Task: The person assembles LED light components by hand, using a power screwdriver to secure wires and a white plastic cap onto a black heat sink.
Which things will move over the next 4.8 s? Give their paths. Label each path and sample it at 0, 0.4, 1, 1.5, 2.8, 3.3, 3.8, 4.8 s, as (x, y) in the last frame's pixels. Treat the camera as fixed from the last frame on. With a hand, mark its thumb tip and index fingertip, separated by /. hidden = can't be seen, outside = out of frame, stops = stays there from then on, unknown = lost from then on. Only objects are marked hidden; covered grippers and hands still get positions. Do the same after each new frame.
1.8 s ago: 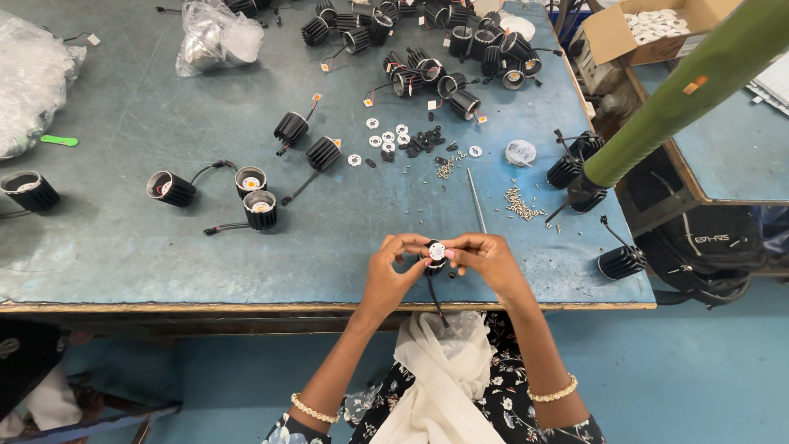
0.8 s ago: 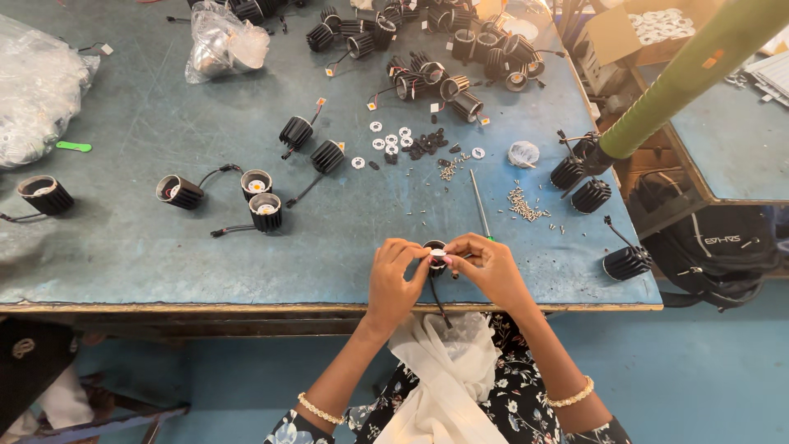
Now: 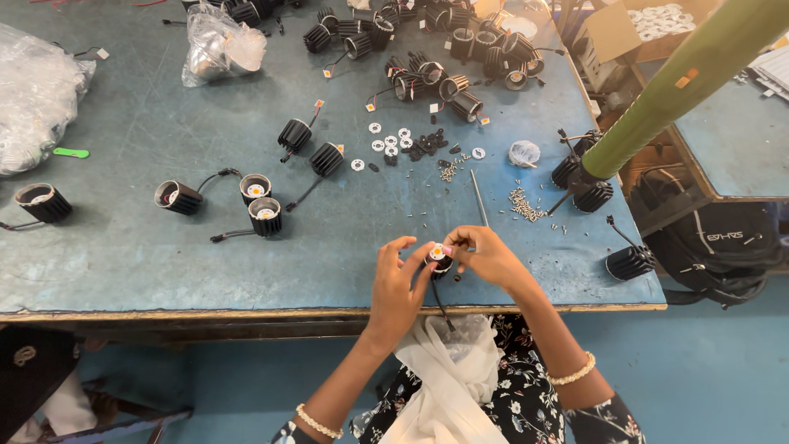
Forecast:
white round plastic cap: (438, 252) (436, 256) (436, 260) (437, 258) (436, 264) stops
left hand: (433, 267)/(431, 245) (425, 281)/(440, 252) (424, 278)/(436, 258) (422, 280)/(436, 259) (425, 284)/(433, 266) (422, 282)/(434, 268) stops

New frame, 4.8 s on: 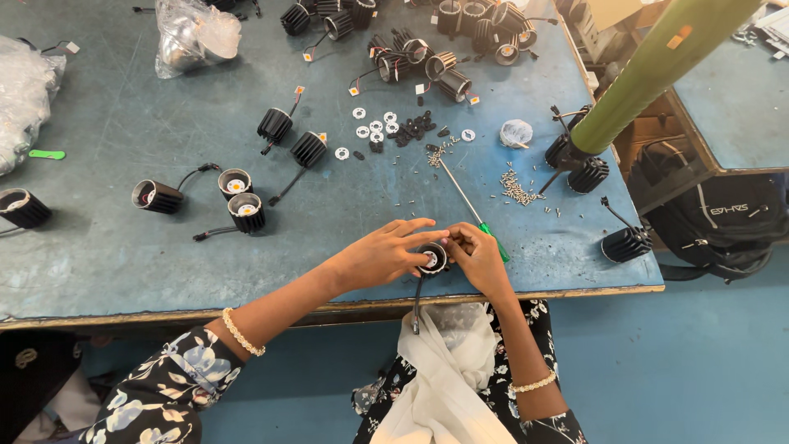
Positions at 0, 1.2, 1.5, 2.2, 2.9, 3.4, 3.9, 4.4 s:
black finned heat sink with cable: (430, 259) (427, 278) (427, 285) (434, 281) (434, 289) (434, 292) stops
white round plastic cap: (429, 259) hidden hidden (424, 279) (426, 287) (427, 289) stops
left hand: (416, 277)/(423, 264) (421, 295)/(415, 277) (418, 302)/(411, 284) (431, 303)/(423, 279) (424, 313)/(424, 281) (419, 310)/(422, 286) (412, 316)/(422, 297) (413, 316)/(420, 291)
right hand: (444, 240)/(442, 236) (443, 305)/(436, 300) (448, 329)/(436, 325) (432, 302)/(429, 259) (431, 309)/(430, 271) (433, 311)/(432, 274) stops

